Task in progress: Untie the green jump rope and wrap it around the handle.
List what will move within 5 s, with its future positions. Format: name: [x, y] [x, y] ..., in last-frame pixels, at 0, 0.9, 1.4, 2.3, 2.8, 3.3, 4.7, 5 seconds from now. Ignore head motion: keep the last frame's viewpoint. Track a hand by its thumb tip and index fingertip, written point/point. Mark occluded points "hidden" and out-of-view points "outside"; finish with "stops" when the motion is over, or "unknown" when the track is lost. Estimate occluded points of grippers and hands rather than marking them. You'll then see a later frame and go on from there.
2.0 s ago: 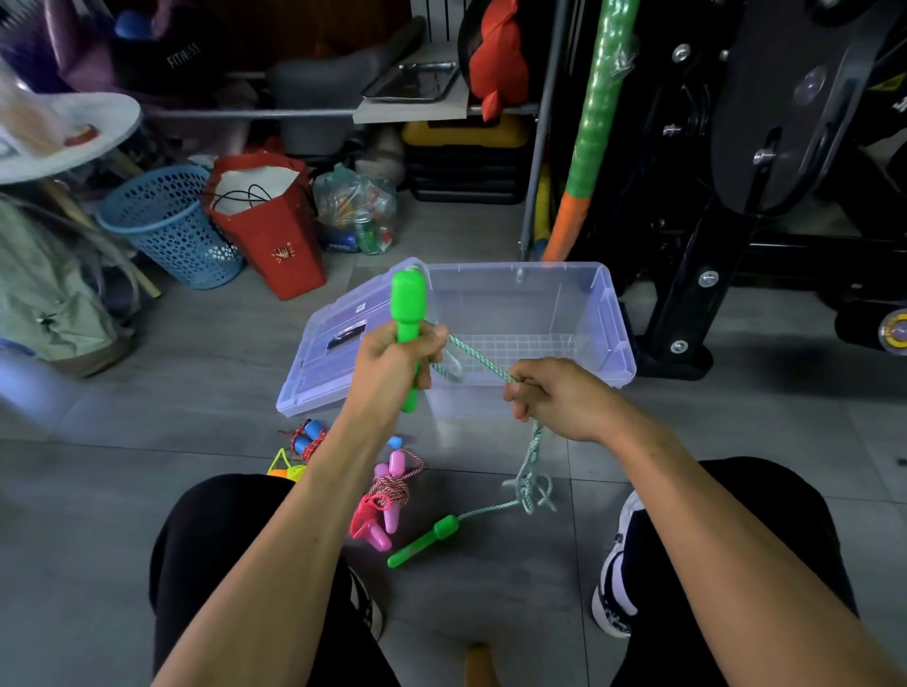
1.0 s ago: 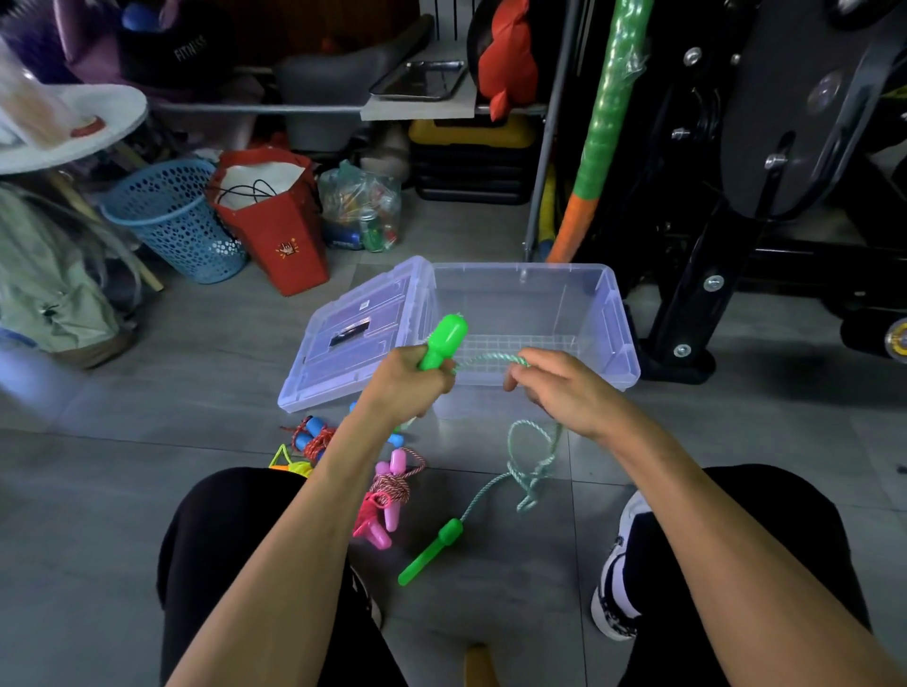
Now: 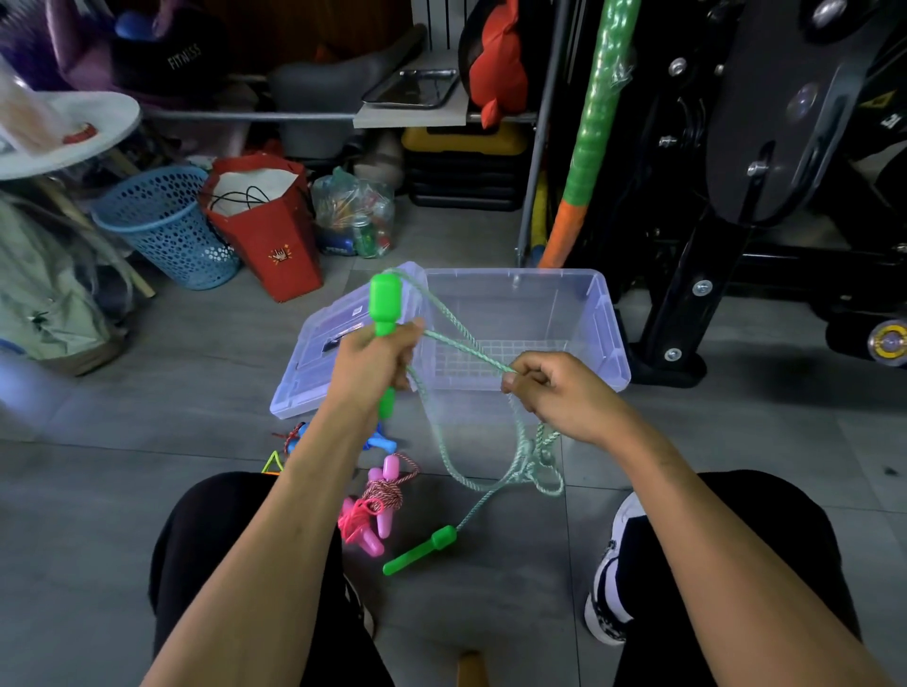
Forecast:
green jump rope: [461, 397] [478, 422] [474, 430] [480, 416] [499, 412] [460, 407] [477, 418] [453, 415]
left hand: [424, 323]/[414, 345] [474, 374]/[446, 395] [450, 364]/[439, 379] [474, 349]/[463, 363] [467, 337]/[466, 340] [434, 331]/[434, 336] [486, 373]/[483, 382] [432, 325]/[432, 338]
right hand: [503, 376]/[506, 396] [509, 377]/[508, 399] [513, 363]/[511, 386] [513, 369]/[516, 378] [519, 355]/[519, 387] [519, 340]/[519, 371] [507, 353]/[507, 384] [516, 345]/[510, 366]

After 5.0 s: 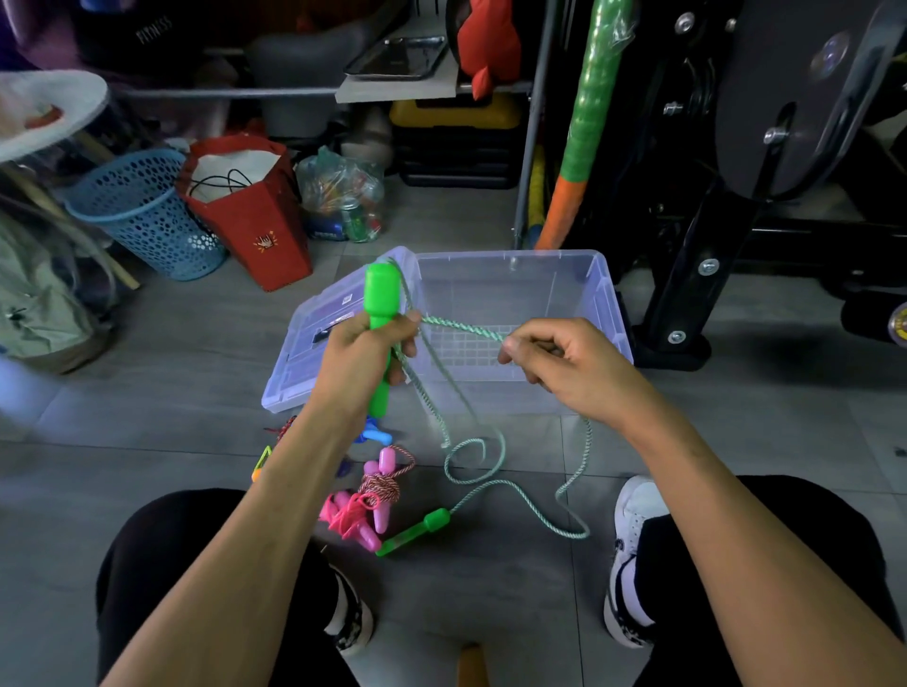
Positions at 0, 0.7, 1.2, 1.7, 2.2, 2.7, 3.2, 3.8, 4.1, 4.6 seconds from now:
green jump rope: [442, 418] [463, 413] [458, 404] [453, 405] [459, 403] [450, 383] [435, 385] [438, 371] [481, 392] [464, 391]
left hand: [418, 320]/[418, 334] [458, 351]/[458, 357] [457, 342]/[452, 346] [464, 342]/[458, 355] [456, 331]/[458, 344] [438, 318]/[430, 327] [392, 299]/[394, 294] [412, 298]/[408, 301] [488, 333]/[482, 353] [444, 326]/[446, 329]
right hand: [508, 340]/[503, 364] [509, 343]/[510, 379] [514, 344]/[509, 372] [509, 348]/[504, 370] [515, 336]/[509, 365] [509, 345]/[502, 370] [516, 340]/[511, 360] [528, 334]/[533, 349] [508, 344]/[510, 358] [521, 356]/[533, 374]

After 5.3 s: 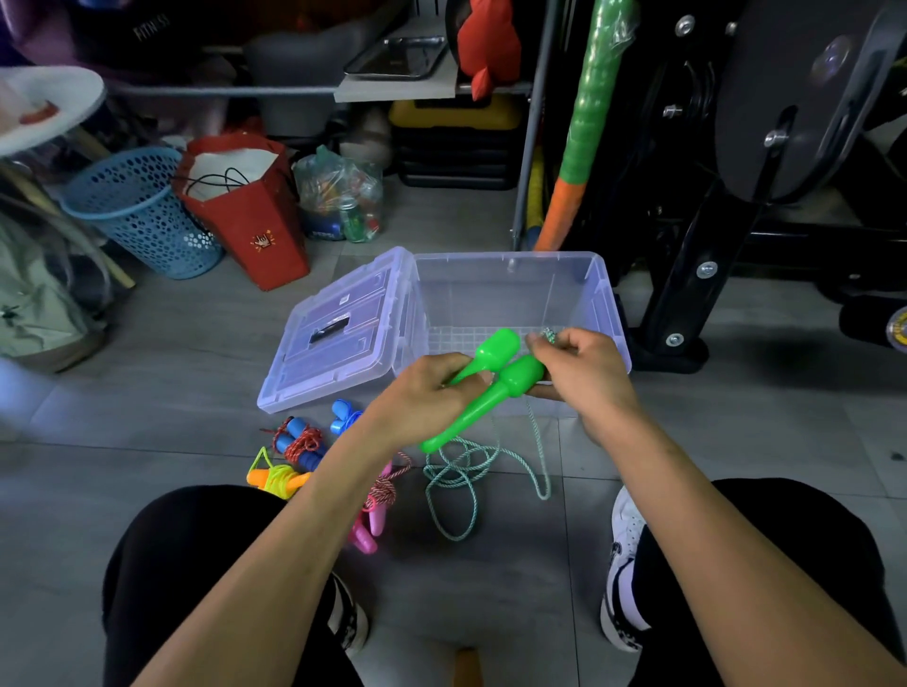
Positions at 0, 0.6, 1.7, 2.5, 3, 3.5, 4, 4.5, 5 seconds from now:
green jump rope: [489, 390] [481, 384] [457, 410] [438, 386] [462, 475] [417, 364] [436, 446] [421, 365] [426, 420]
left hand: [485, 375]/[486, 386] [478, 419]/[473, 388] [456, 475]/[435, 478] [413, 416]/[406, 411] [420, 442]/[427, 444] [404, 384]/[385, 386] [393, 435]/[411, 420] [417, 388]/[390, 382] [385, 438]/[385, 406]
right hand: [528, 336]/[538, 359] [510, 322]/[518, 327] [514, 339]/[525, 377] [470, 409]/[484, 417] [475, 425]/[489, 430] [467, 399]/[466, 424] [465, 401]/[477, 408] [487, 378]/[491, 407] [446, 440]/[467, 449]

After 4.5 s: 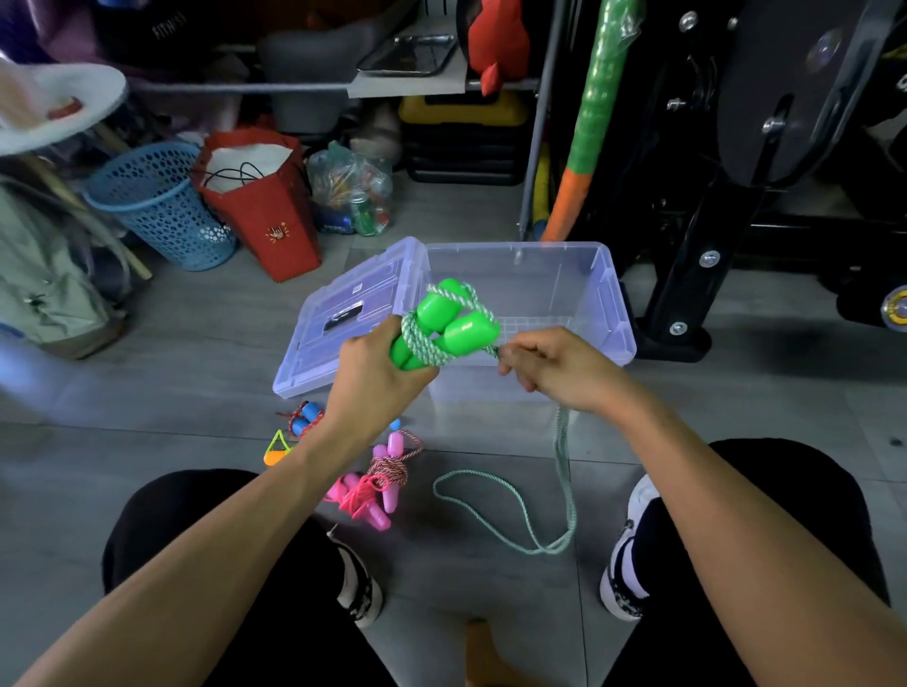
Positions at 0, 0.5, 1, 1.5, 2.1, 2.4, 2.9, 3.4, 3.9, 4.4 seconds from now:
green jump rope: [439, 336] [443, 388] [488, 436] [459, 329] [469, 363] [507, 410] [473, 309] [487, 404] [449, 322] [492, 385]
left hand: [435, 358]/[410, 352] [403, 408]/[402, 380] [457, 432]/[457, 414] [437, 359]/[441, 367] [443, 377]/[442, 375] [445, 405]/[488, 398] [463, 345]/[465, 347] [437, 391]/[459, 376] [449, 354]/[457, 345] [449, 391]/[455, 372]
right hand: [501, 348]/[504, 376] [463, 403]/[482, 411] [489, 376]/[501, 374] [494, 347]/[489, 359] [480, 395]/[498, 406] [524, 350]/[531, 356] [494, 366]/[502, 392] [514, 319]/[519, 340] [536, 337]/[544, 366] [520, 347]/[531, 363]

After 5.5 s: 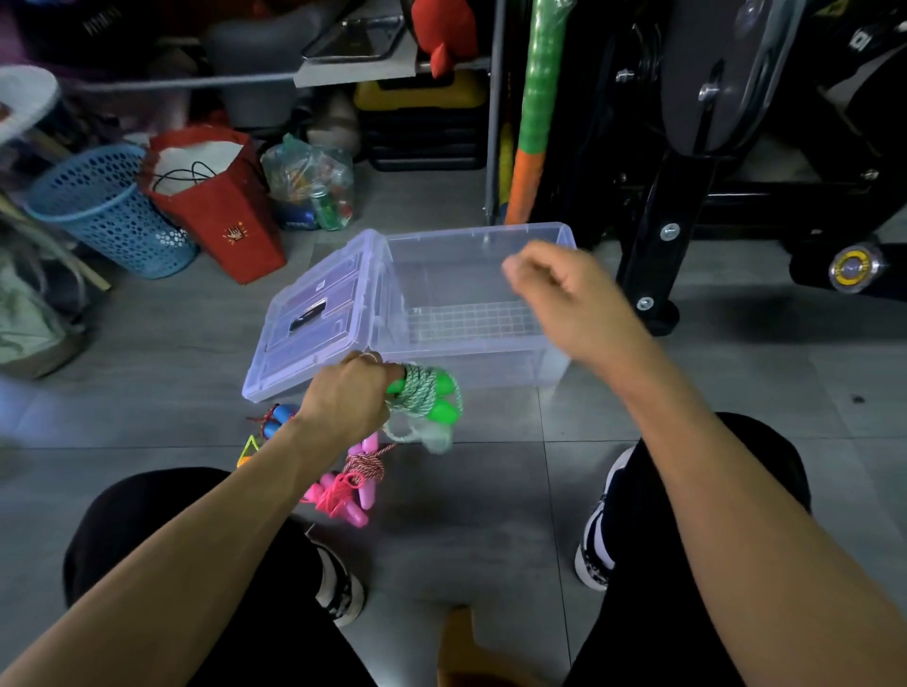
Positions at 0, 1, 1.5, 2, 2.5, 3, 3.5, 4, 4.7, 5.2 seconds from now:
green jump rope: [418, 397] [393, 311] [431, 360] [467, 365] [435, 355] [407, 326] [472, 340] [458, 330] [462, 340] [467, 350]
left hand: [378, 396]/[391, 382] [381, 345]/[386, 348] [392, 368]/[392, 351] [446, 384]/[433, 356] [416, 404]/[411, 402] [388, 362]/[372, 357] [437, 373]/[436, 322] [407, 365]/[420, 308] [401, 351]/[430, 310] [406, 356]/[445, 324]
right hand: [514, 263]/[531, 297] [460, 340]/[457, 375] [460, 356]/[490, 363] [462, 319]/[485, 331] [458, 316]/[483, 338] [476, 324]/[493, 345] [507, 276]/[515, 299] [478, 312]/[479, 299] [471, 327]/[479, 312] [488, 344]/[505, 345]

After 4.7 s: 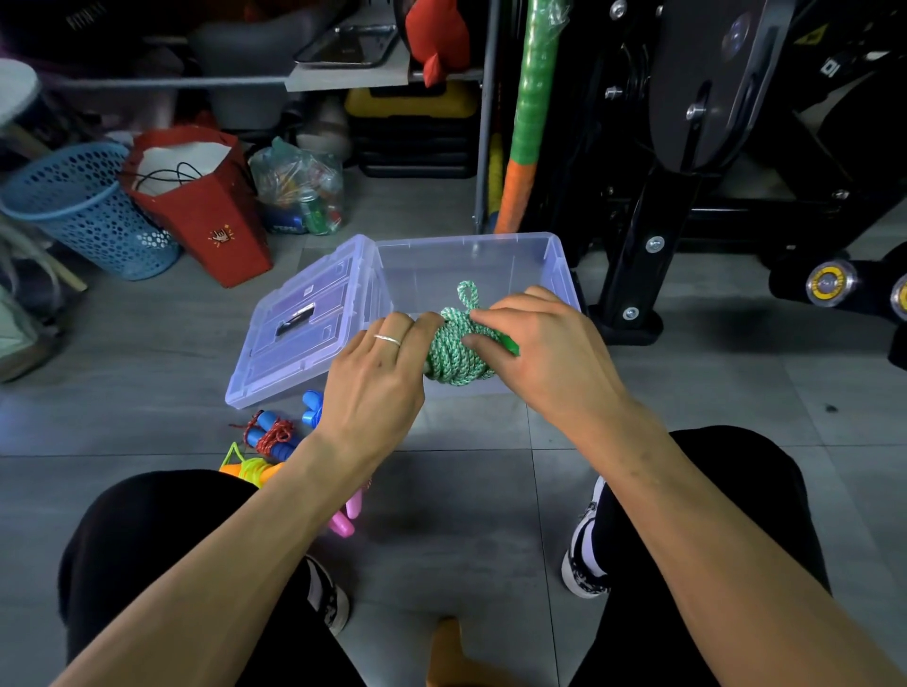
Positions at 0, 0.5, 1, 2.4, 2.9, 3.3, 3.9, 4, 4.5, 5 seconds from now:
green jump rope: [458, 347] [461, 357] [468, 393] [459, 368] [470, 359] [470, 360] [455, 365] [455, 376] [444, 365] [451, 366]
left hand: [396, 358]/[426, 317] [400, 363]/[440, 331] [425, 366]/[458, 363] [460, 383]/[451, 350] [471, 371]/[459, 342] [458, 367]/[455, 334] [461, 360]/[448, 343] [458, 360]/[445, 344] [437, 372]/[437, 342] [443, 363]/[441, 348]
right hand: [467, 335]/[475, 320] [483, 352]/[500, 353] [492, 373]/[504, 378] [478, 382]/[485, 360] [495, 361]/[485, 341] [500, 359]/[476, 347] [469, 378]/[475, 357] [467, 381]/[470, 360] [455, 383]/[456, 345] [466, 378]/[453, 337]

